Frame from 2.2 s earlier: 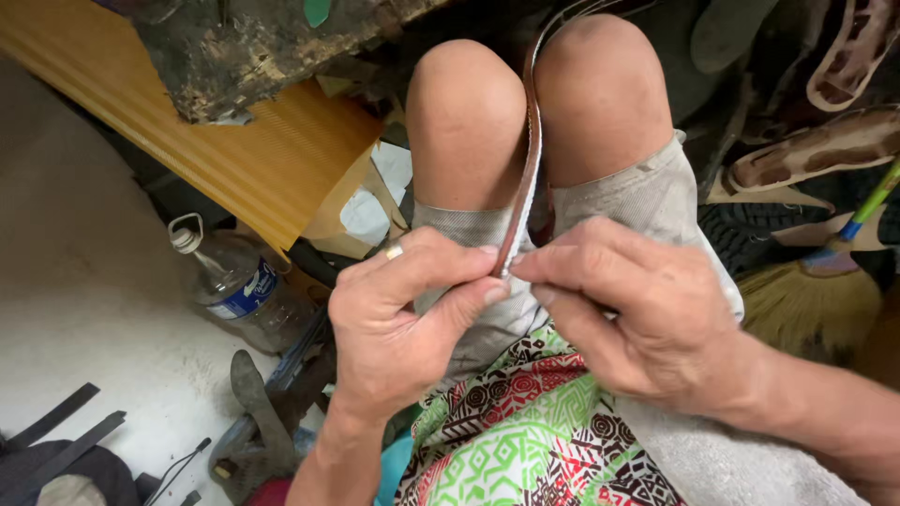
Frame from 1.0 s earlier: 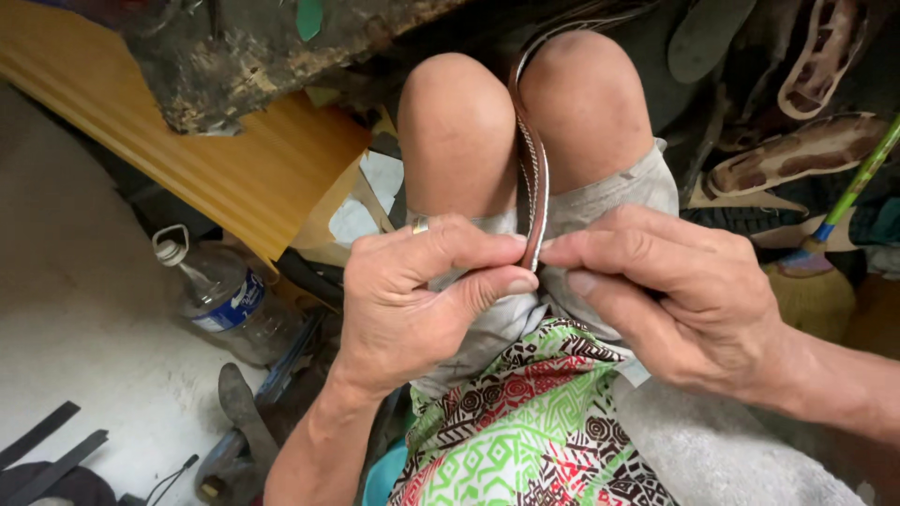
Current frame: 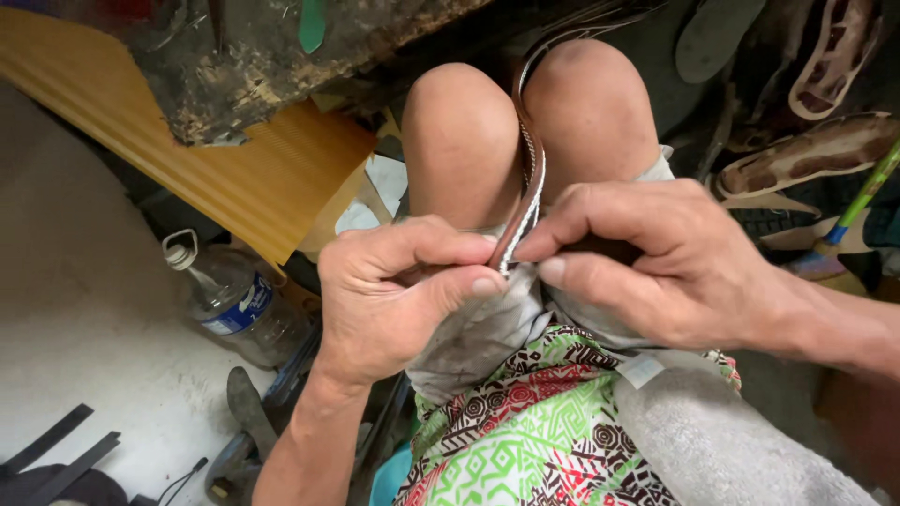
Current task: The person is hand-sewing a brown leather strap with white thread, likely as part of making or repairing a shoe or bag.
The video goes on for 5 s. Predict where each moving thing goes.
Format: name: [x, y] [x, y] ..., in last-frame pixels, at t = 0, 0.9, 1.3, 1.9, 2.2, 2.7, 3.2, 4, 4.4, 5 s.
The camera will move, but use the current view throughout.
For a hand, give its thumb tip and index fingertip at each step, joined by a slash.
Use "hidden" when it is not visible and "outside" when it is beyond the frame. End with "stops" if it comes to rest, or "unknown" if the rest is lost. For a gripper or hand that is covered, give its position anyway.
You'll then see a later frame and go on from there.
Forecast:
brown leather strap: [536, 162] [505, 145] [507, 141] [507, 139] [513, 144] [514, 150] [542, 167] [556, 170] [558, 168] [568, 147]
needle with white thread: [515, 261] [468, 232] [469, 228] [457, 235] [465, 250] [469, 257] [582, 279] [674, 263] [686, 261] hidden
left hand: [503, 284]/[490, 254] [425, 255]/[421, 231] [421, 258]/[421, 233] [412, 255]/[412, 234] [425, 256]/[421, 235] [436, 265]/[428, 240] [570, 292]/[551, 259] [638, 268]/[631, 242] [657, 268]/[645, 251] [704, 195]/[733, 179]
right hand: [550, 265]/[525, 253] [495, 232]/[471, 223] [499, 229]/[476, 219] [487, 234]/[471, 225] [476, 250]/[466, 246] [489, 255]/[471, 245] [605, 283]/[583, 264] [687, 265]/[666, 255] [694, 268]/[680, 257] [761, 224]/[745, 226]

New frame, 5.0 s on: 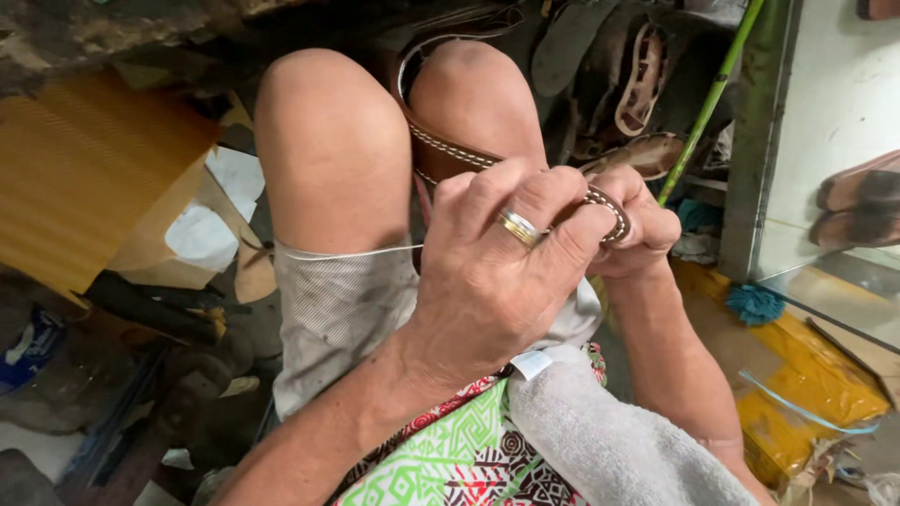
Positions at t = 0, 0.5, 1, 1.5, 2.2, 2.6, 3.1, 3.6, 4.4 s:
brown leather strap: [453, 159] [458, 158] [466, 169] [468, 177] [471, 172] [479, 174] [461, 175] stops
needle with white thread: hidden hidden [586, 258] [553, 270] [555, 261] [566, 252] [547, 275] [536, 280] [547, 278]
left hand: [593, 218]/[615, 202] [596, 217]/[606, 201] [558, 258]/[573, 230] [531, 274]/[544, 245] [532, 267]/[543, 246] [549, 273]/[557, 242] [540, 293]/[543, 275] [542, 293]/[541, 283] [550, 281]/[548, 279]
right hand: [622, 236]/[607, 236] [621, 241]/[613, 238] [603, 265]/[601, 243] [579, 277]/[562, 250] [576, 276]/[565, 249] [594, 270]/[579, 248] [569, 289]/[558, 273] [563, 289]/[550, 270] [569, 281]/[550, 270]

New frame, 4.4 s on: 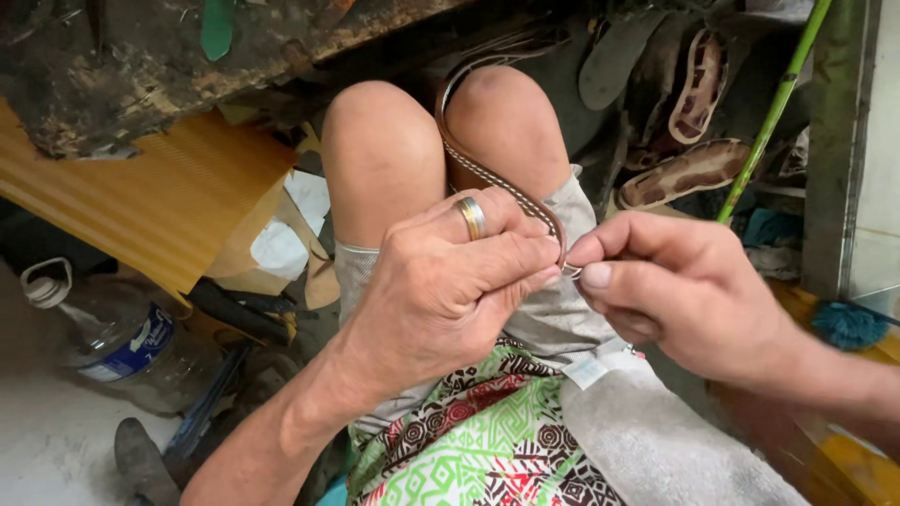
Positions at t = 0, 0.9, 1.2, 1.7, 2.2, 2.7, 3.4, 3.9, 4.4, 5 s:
brown leather strap: [475, 171] [477, 181] [488, 195] [489, 200] [490, 192] [487, 187] [484, 184] [481, 183] [486, 192] [494, 196]
needle with white thread: [572, 270] [577, 273] [611, 264] [605, 292] [591, 279] [574, 279] hidden hidden hidden [493, 334]
left hand: [560, 261]/[558, 260] [547, 290]/[542, 270] [523, 333]/[523, 324] [568, 268]/[582, 270] [555, 259]/[548, 314] [554, 254]/[557, 305] [551, 251]/[520, 300] [551, 248]/[524, 288] [551, 255]/[516, 295] [471, 364]/[467, 367]
right hand: [593, 272]/[575, 262] [597, 281]/[581, 266] [642, 287]/[626, 265] [625, 306]/[616, 296] [607, 298]/[602, 278] [599, 288]/[588, 277] [584, 287]/[578, 273] [580, 282]/[583, 275] [580, 275]/[579, 266] [553, 339]/[566, 339]

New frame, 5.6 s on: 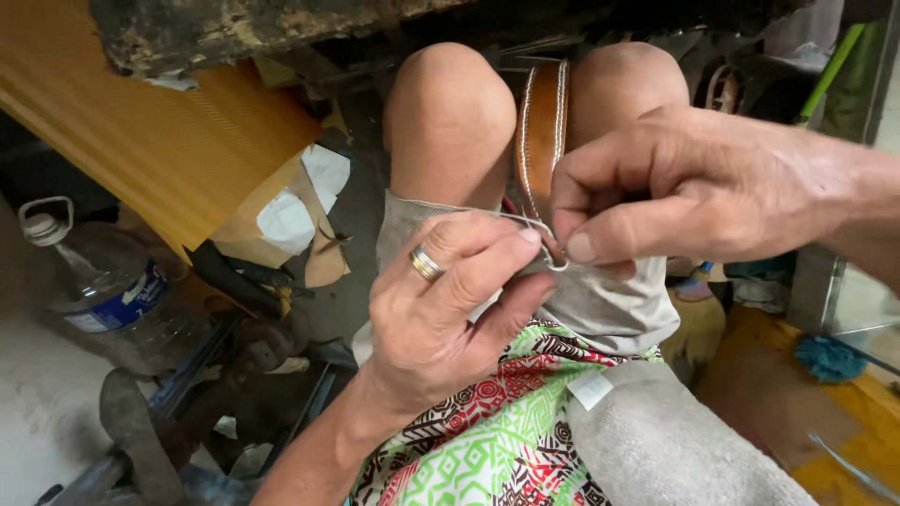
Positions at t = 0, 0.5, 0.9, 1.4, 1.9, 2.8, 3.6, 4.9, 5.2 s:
brown leather strap: [540, 141] [550, 141] [551, 138] [573, 94] [566, 94] [617, 125] [580, 143] [598, 144] [602, 144]
needle with white thread: [541, 232] [576, 197] [584, 181] [700, 211] [697, 210] [666, 231] [559, 231] [569, 229] [574, 227]
left hand: [546, 280]/[535, 241] [570, 247]/[581, 217] [580, 250]/[592, 208] [693, 211]/[727, 129] [698, 210]/[721, 136] [610, 214]/[634, 187] [559, 226]/[541, 184] [553, 237]/[544, 212] [557, 239]/[549, 210]
right hand: [572, 254]/[602, 268] [601, 256]/[599, 241] [610, 239]/[626, 261] [725, 203]/[709, 208] [709, 206]/[698, 216] [714, 232]/[701, 219] [567, 266]/[565, 220] [584, 235]/[590, 215] [588, 235]/[597, 216]

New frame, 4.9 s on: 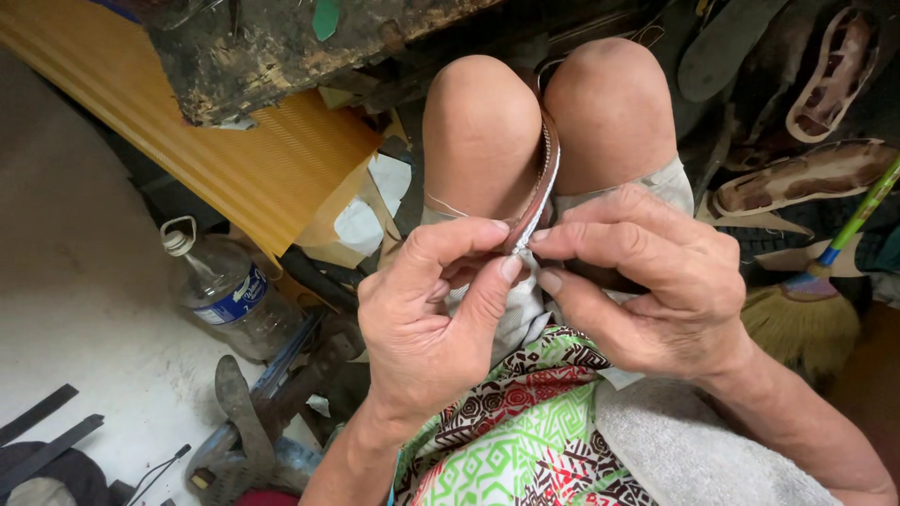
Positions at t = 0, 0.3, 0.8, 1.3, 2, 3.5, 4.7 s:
brown leather strap: [547, 166] [549, 166] [552, 164] [552, 163] [553, 160] [561, 163] [568, 162]
needle with white thread: [525, 252] [527, 251] [530, 250] [529, 252] [553, 253] [569, 241] [581, 239]
left hand: [510, 260]/[497, 237] [512, 262]/[499, 236] [515, 261]/[502, 238] [515, 260]/[506, 239] [525, 260]/[521, 239] [549, 258]/[548, 236] [559, 262]/[561, 242]
right hand: [543, 256]/[542, 238] [544, 257]/[547, 239] [551, 252]/[545, 240] [554, 255]/[547, 242] [562, 265]/[555, 239] [593, 267]/[582, 245] [603, 275]/[590, 244]

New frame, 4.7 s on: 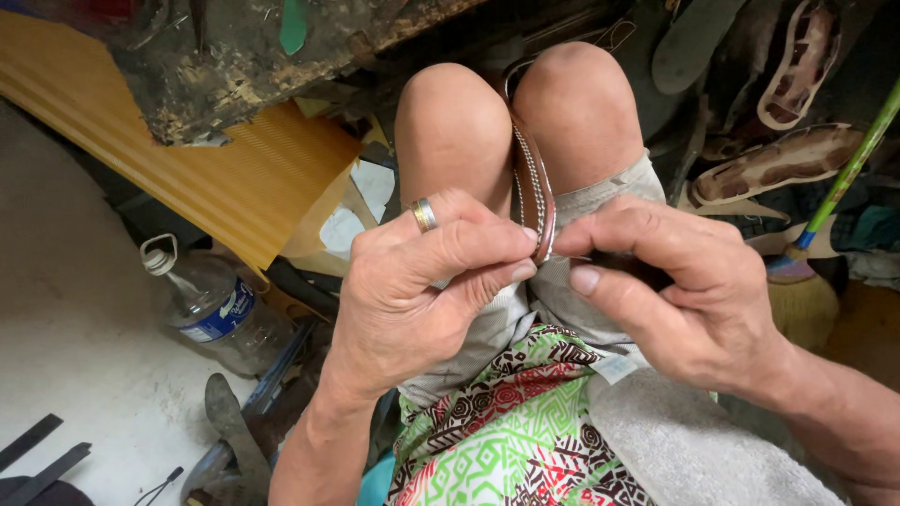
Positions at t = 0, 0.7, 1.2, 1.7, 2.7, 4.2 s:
brown leather strap: [534, 169] [507, 155] [478, 146] [487, 145] [572, 150] [550, 193]
needle with white thread: [554, 242] [479, 235] [439, 217] [442, 221] [629, 243] [571, 265]
left hand: [532, 266]/[532, 247] [454, 236]/[448, 221] [377, 217]/[383, 206] [385, 222]/[391, 208] [623, 239]/[606, 229] [538, 309]/[558, 301]
right hand: [578, 276]/[563, 246] [496, 243]/[479, 225] [443, 221]/[431, 208] [448, 219]/[439, 210] [630, 261]/[630, 242] [626, 269]/[619, 262]

